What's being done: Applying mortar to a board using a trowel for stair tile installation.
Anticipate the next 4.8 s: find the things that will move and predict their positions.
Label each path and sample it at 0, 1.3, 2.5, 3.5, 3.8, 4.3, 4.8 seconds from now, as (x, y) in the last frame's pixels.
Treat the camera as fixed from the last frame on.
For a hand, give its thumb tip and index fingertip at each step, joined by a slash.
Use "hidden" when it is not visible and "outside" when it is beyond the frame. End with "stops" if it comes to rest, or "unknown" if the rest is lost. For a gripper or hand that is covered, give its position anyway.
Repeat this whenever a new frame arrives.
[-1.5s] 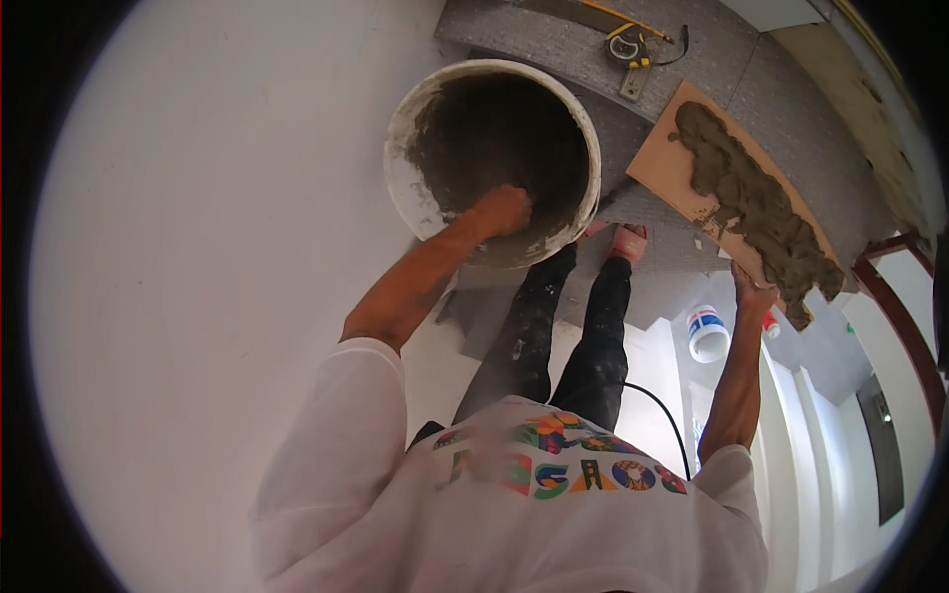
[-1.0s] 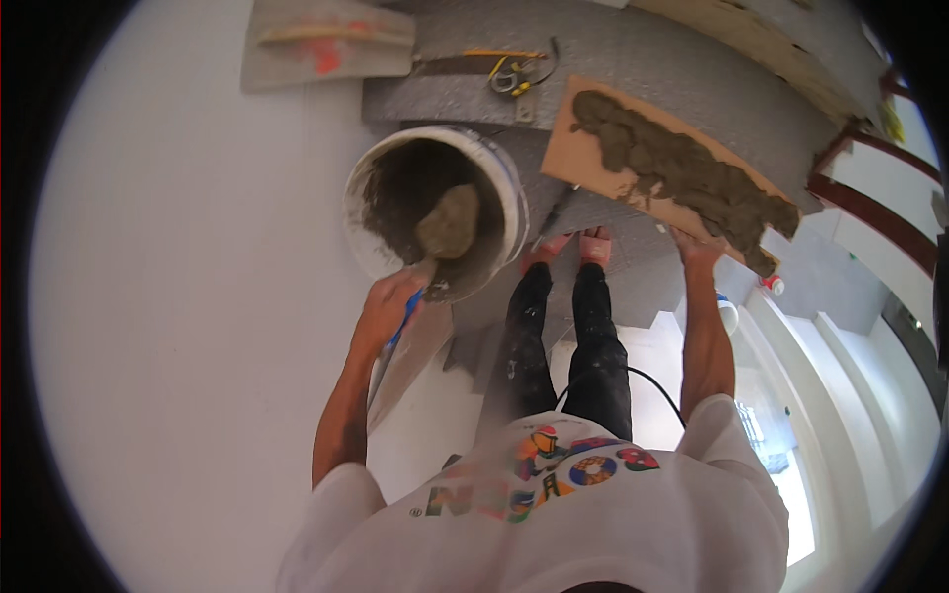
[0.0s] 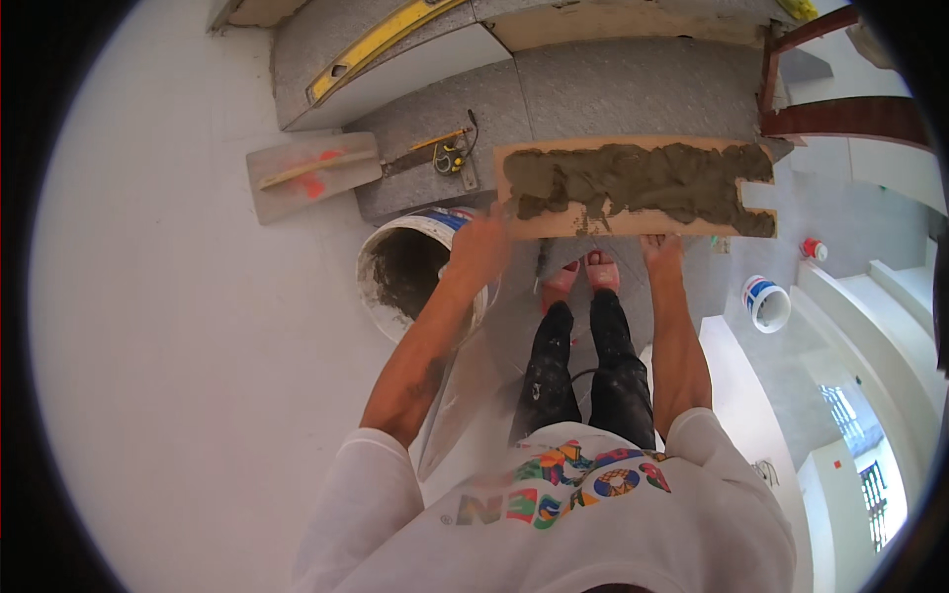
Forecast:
blue-handled trowel: (501, 208) (525, 245) (544, 259) (434, 318) (448, 296) (460, 303) (450, 284)
left hand: (503, 229)/(496, 209) (547, 263)/(542, 263) (559, 281)/(557, 280) (444, 350)/(450, 348) (452, 306)/(450, 308) (461, 303)/(458, 321) (447, 327)/(443, 334)
right hand: (675, 220)/(662, 212) (666, 217)/(654, 211) (675, 215)/(661, 210) (680, 211)/(670, 201) (687, 208)/(683, 201) (699, 206)/(681, 208) (703, 237)/(671, 220)

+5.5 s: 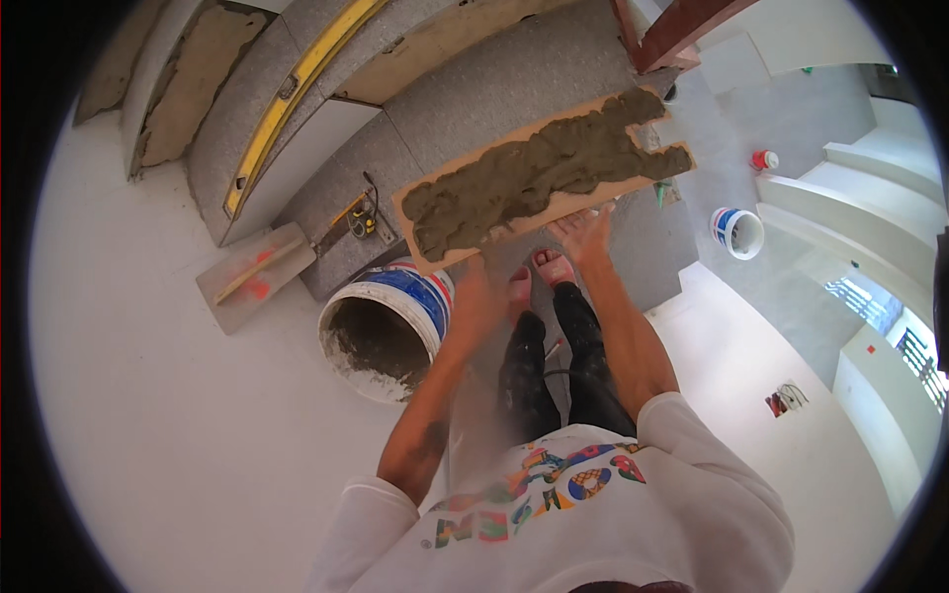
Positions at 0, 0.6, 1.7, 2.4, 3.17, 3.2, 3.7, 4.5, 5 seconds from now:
blue-handled trowel: (483, 249) (549, 235) (436, 263) (466, 255) (425, 211) (425, 209) (407, 290) (420, 259) (530, 228)
left hand: (505, 272)/(487, 256) (540, 231)/(558, 242) (431, 252)/(435, 273) (485, 281)/(478, 283) (416, 217)/(414, 237) (417, 202)/(417, 227) (414, 306)/(410, 309) (424, 277)/(422, 278) (540, 272)/(531, 256)
right hand: (613, 201)/(573, 201) (606, 201)/(563, 205) (610, 191)/(573, 205) (601, 188)/(570, 203) (600, 183)/(571, 199) (599, 183)/(570, 198) (597, 184)/(564, 200) (568, 198)/(560, 201) (603, 198)/(570, 204)

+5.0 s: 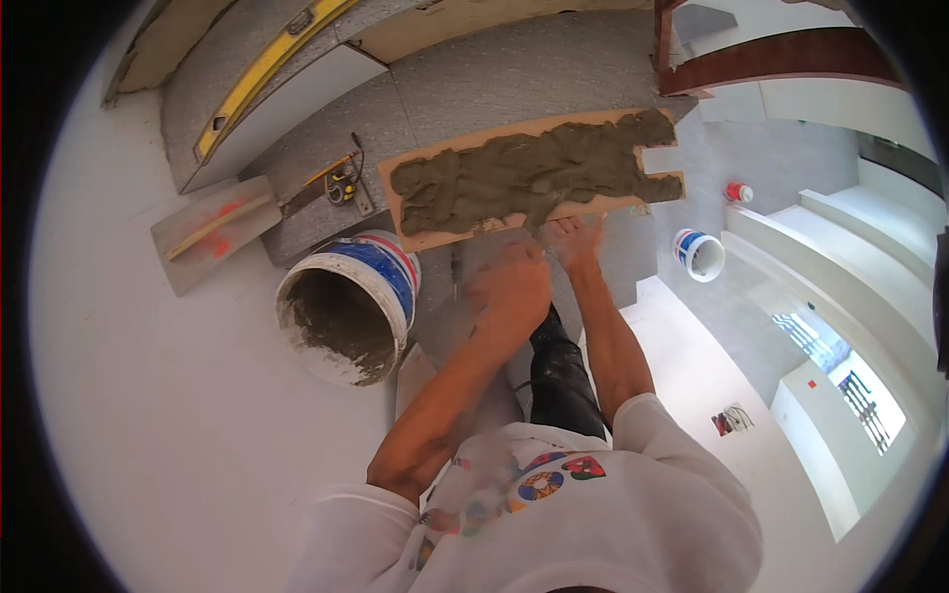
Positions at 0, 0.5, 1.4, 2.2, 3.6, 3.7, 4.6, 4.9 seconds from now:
blue-handled trowel: (535, 225) (515, 227) (464, 231) (392, 237) (403, 217) (393, 216) (428, 260) (434, 276)
left hand: (538, 271)/(531, 254) (526, 272)/(518, 260) (481, 261)/(466, 264) (400, 252)/(390, 239) (397, 226)/(405, 243) (387, 232)/(387, 246) (434, 272)/(434, 285) (421, 280)/(441, 290)

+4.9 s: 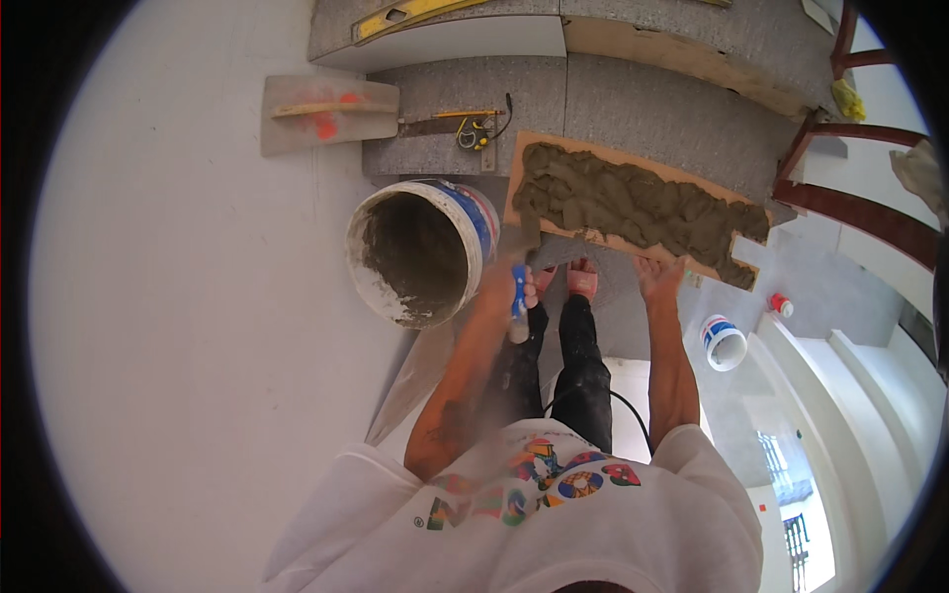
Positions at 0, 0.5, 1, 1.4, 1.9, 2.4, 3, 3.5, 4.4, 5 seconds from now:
notched tile coated with mortar: (643, 205) (650, 211) (668, 213) (671, 216) (671, 214) (670, 211) (659, 188) (663, 167) (649, 185) (592, 183)
blue-handled trowel: (525, 255) (550, 237) (427, 280) hidden hidden hidden hidden hidden hidden (418, 278)
left hand: (511, 254)/(527, 271) (542, 232)/(541, 254) (419, 309)/(419, 309) (482, 199)/(470, 195) (470, 165)/(485, 184) (484, 168)/(507, 183) (468, 178)/(487, 202) (472, 165)/(497, 191) (516, 198)/(508, 202) (410, 274)/(409, 270)

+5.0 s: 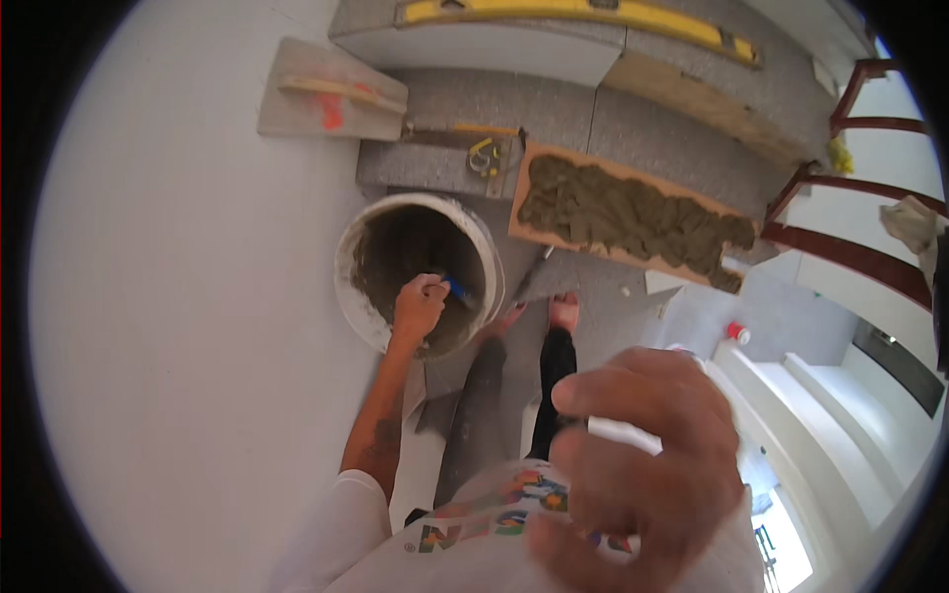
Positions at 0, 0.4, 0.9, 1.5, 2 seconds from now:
blue-handled trowel: (460, 292) (460, 292) (460, 292) (447, 269) (460, 240)
rectangular plastering float with wooden handle: (332, 95) (381, 79) (361, 160) (725, 398) (696, 404)
left hand: (446, 285)/(441, 280) (366, 92)/(370, 65) (335, 237)/(332, 214) (470, 260)/(461, 265) (474, 260)/(470, 254)
right hand: (595, 386)/(607, 359) (512, 346)/(501, 300) (382, 187)/(353, 204) (718, 408)/(733, 380) (682, 417)/(697, 390)

